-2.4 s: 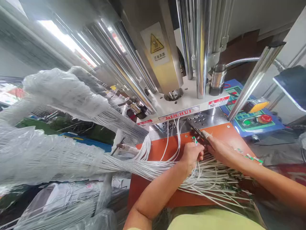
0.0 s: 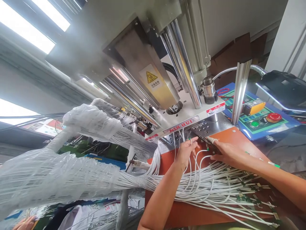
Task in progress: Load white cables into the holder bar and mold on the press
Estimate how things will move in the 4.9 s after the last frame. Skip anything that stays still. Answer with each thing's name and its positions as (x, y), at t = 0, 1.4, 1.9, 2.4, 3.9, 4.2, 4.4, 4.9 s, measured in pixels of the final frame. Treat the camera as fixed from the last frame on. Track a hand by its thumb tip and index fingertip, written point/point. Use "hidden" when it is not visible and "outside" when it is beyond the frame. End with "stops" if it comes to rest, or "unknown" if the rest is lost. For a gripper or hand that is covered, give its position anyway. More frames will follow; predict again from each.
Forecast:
dark metal holder bar: (204, 140) (206, 142) (206, 142) (206, 142) (205, 133) (213, 142) (203, 140) (204, 139)
white cable with green connector: (189, 160) (196, 161) (197, 163) (196, 163) hidden (198, 148) (193, 152) (194, 152)
left hand: (199, 143)/(199, 142) (203, 146)/(204, 146) stops

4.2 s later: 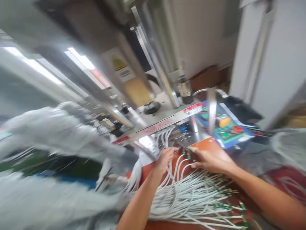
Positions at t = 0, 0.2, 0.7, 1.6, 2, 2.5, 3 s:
dark metal holder bar: (190, 153) (182, 152) (182, 151) (183, 150) (182, 151) (183, 152) (184, 154)
white cable with green connector: (185, 167) (180, 172) (180, 173) (180, 173) (180, 174) stops
white cable with green connector: (180, 164) (176, 169) (176, 168) (176, 168) (176, 169) stops
white cable with green connector: (177, 160) (173, 165) (173, 164) (173, 165) (173, 165) (174, 166) (176, 166)
white cable with green connector: hidden (165, 171) (168, 171) (169, 170) (169, 171) (169, 173) (172, 171)
left hand: (174, 150)/(177, 153) (171, 152)/(172, 156) (175, 153)/(176, 158) (175, 151)/(175, 157) (176, 151)/(176, 158) stops
right hand: (192, 167)/(187, 155) (189, 167)/(184, 153) (189, 167)/(184, 153) (188, 166)/(183, 149) (188, 168)/(184, 153) (190, 168)/(189, 161) (192, 171)/(187, 161)

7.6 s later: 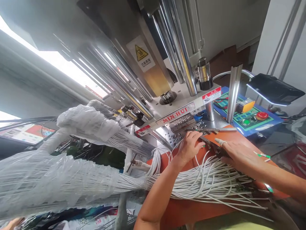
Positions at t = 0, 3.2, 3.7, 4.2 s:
left hand: (202, 143)/(203, 133) (176, 130)/(183, 123) (169, 129)/(174, 122) (170, 132)/(175, 122)

